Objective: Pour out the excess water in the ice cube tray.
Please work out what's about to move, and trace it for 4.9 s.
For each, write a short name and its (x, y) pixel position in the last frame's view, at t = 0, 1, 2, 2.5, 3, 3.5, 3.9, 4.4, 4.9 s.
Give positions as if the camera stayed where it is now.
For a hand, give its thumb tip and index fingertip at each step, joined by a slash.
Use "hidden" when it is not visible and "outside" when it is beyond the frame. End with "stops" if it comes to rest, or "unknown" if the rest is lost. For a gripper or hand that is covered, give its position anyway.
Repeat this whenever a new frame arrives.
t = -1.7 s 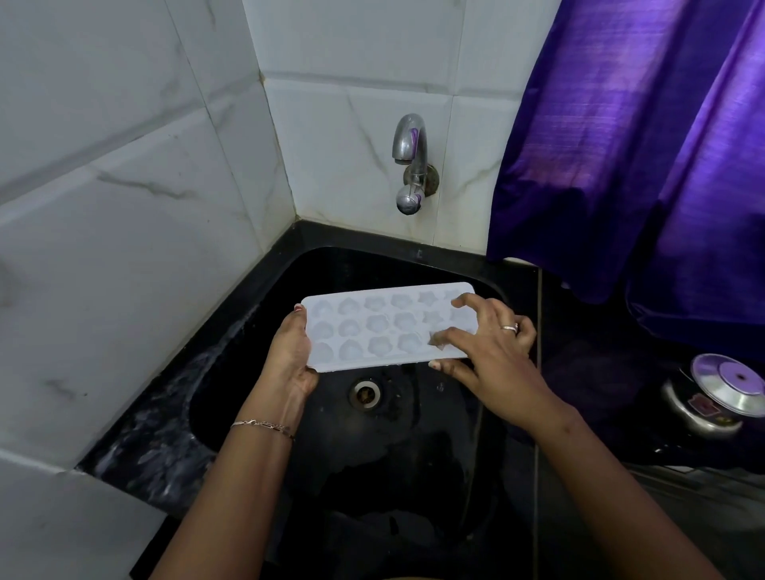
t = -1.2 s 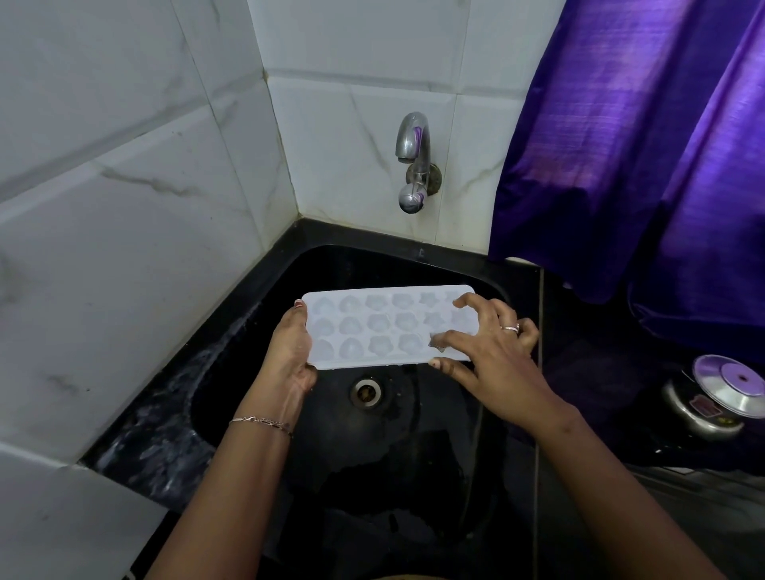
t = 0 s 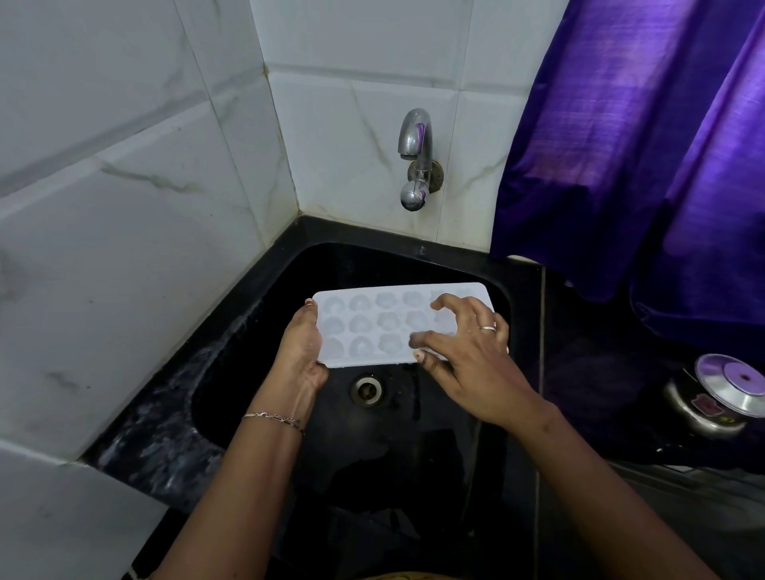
white plastic ice cube tray: (404, 323) (404, 324) (408, 322) (408, 324) (410, 323) (411, 323) (412, 322) (411, 322) (382, 323)
left hand: (312, 301)/(335, 302) (313, 303)/(337, 305) (315, 298)/(342, 301) (314, 298)/(341, 303) (316, 297)/(345, 304) (318, 298)/(347, 306) (320, 294)/(348, 303) (318, 297)/(346, 306) (295, 301)/(320, 305)
right hand: (419, 351)/(411, 349) (390, 356)/(389, 357) (372, 355)/(367, 342) (364, 360)/(367, 352) (365, 362)/(364, 351) (339, 357)/(333, 353) (336, 353)/(335, 349) (338, 358)/(332, 352) (476, 295)/(467, 290)

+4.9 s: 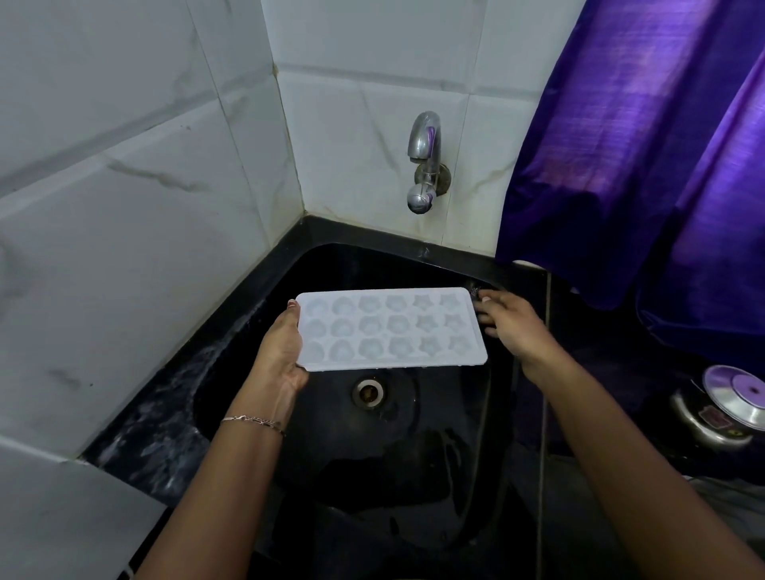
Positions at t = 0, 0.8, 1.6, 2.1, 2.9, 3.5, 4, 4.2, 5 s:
white plastic ice cube tray: (387, 326) (372, 314) (367, 298) (365, 286) (357, 264) (358, 259) (359, 259) (360, 258) (378, 268)
left hand: (299, 303)/(324, 307) (291, 268)/(320, 282) (295, 235)/(323, 257) (292, 219)/(326, 241) (271, 182)/(315, 218) (267, 173)/(306, 208) (286, 172)/(306, 207) (295, 176)/(301, 210) (352, 208)/(349, 225)
right hand: (482, 300)/(472, 295) (454, 306)/(447, 303) (451, 299)/(443, 298) (450, 294)/(443, 290) (445, 279)/(436, 274) (444, 276)/(437, 270) (447, 272)/(442, 271) (448, 273)/(438, 272) (459, 279)/(446, 278)

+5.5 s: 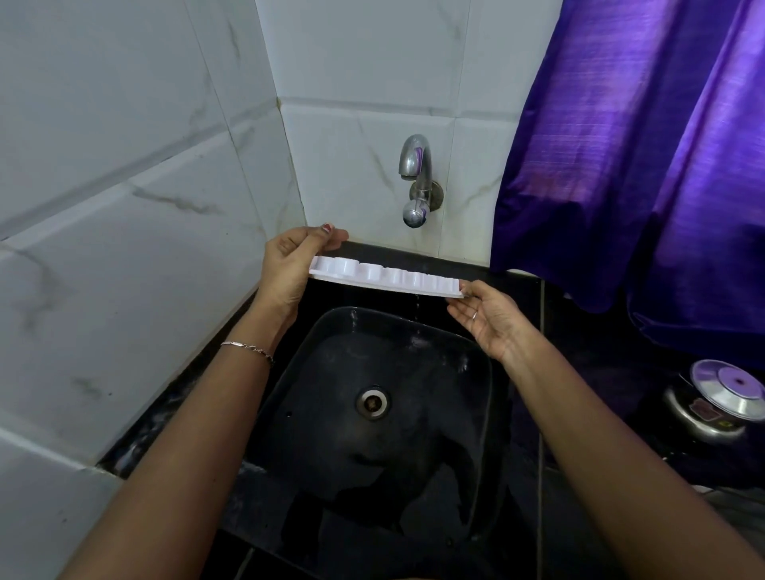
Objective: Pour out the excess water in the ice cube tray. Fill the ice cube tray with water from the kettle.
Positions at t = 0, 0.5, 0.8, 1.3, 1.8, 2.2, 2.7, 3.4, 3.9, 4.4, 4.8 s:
white plastic ice cube tray: (385, 277) (377, 270) (380, 264) (384, 286) (404, 316) (460, 352) (597, 451) (657, 487) (658, 487) (652, 484) (652, 484)
small steel kettle with lid: (716, 402) (716, 402) (716, 402) (716, 402) (716, 402) (716, 402) (716, 402) (716, 402) (714, 401) (722, 402) outside
left hand: (329, 229)/(342, 237) (300, 238)/(313, 252) (295, 237)/(312, 251) (312, 257)/(320, 264) (334, 287)/(360, 286) (376, 313)/(409, 324) (506, 402)/(509, 415) (570, 447)/(563, 438) (566, 448)/(564, 438) (561, 441)/(558, 431) (561, 440)/(559, 429)
right hand: (459, 292)/(451, 284) (461, 276)/(464, 251) (462, 270)/(467, 241) (478, 292)/(469, 273) (489, 306)/(494, 304) (552, 361)/(550, 349) (713, 481)/(708, 470) outside outside/(762, 410) outside outside

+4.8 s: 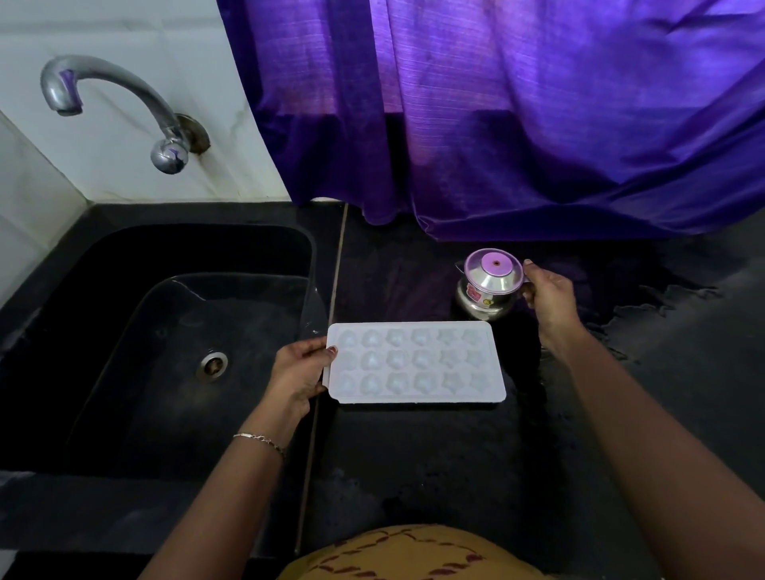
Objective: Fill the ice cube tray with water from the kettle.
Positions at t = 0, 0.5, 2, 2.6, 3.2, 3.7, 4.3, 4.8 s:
small steel kettle with lid: (490, 283) (533, 295) (532, 318) (534, 317) (518, 303) (513, 304) (502, 298) (483, 297)
left hand: (335, 348)/(336, 339) (335, 347)/(335, 338) (343, 341)/(340, 321) stops
right hand: (524, 264)/(516, 281) (564, 281)/(560, 279) (561, 292)/(572, 300) (563, 294)/(578, 299) (547, 274)/(561, 279) (539, 275)/(551, 279) (530, 272)/(547, 275) (507, 269)/(516, 272)

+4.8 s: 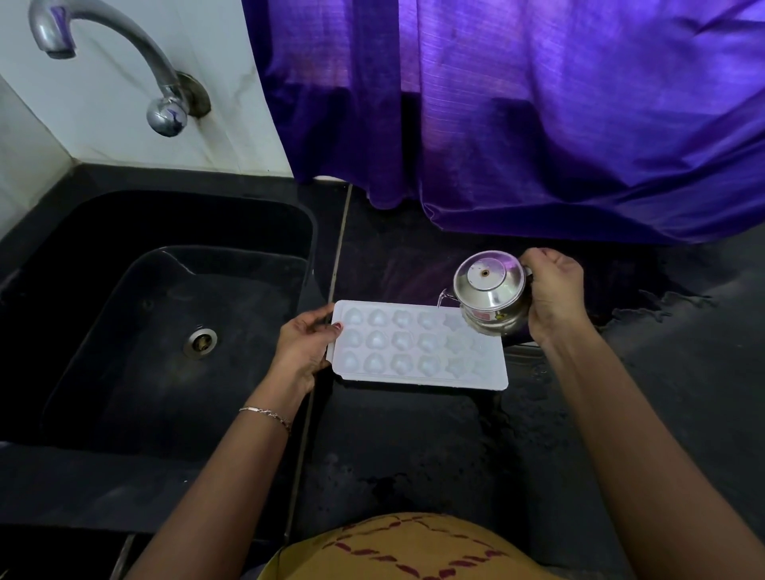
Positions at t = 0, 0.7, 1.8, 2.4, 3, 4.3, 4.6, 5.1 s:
small steel kettle with lid: (491, 291) (492, 290) (462, 285) (461, 282) (462, 284) (434, 273) stops
right hand: (518, 264)/(528, 268) (517, 264)/(529, 269) (485, 257)/(496, 262) (483, 253)/(495, 258) (484, 254)/(493, 259) (452, 243)/(462, 246) stops

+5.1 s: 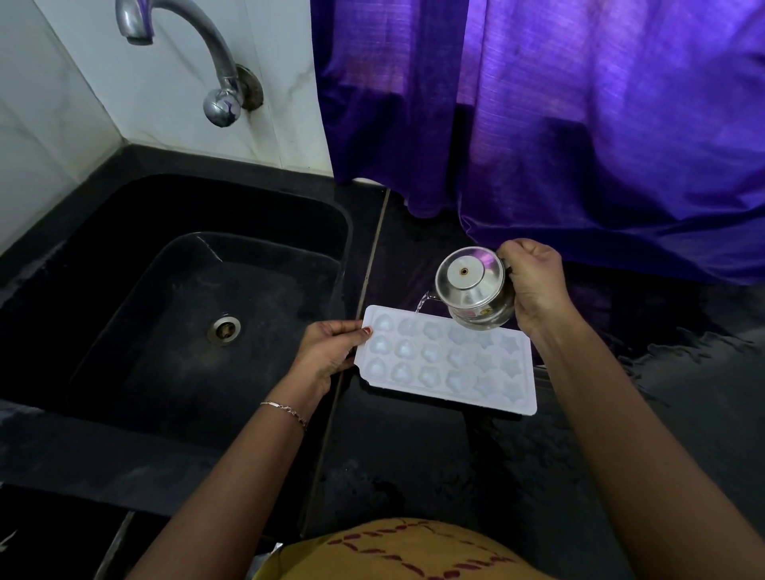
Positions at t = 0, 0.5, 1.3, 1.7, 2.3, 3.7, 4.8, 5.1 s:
small steel kettle with lid: (475, 287) (472, 285) (444, 282) (445, 281) (446, 279) (590, 375) (580, 363) (580, 361)
right hand: (496, 256)/(506, 262) (495, 256)/(509, 262) (464, 248)/(477, 254) (463, 247)/(474, 252) (468, 250)/(485, 256) (629, 356)/(647, 371) (616, 344)/(628, 356) (614, 342)/(628, 354)

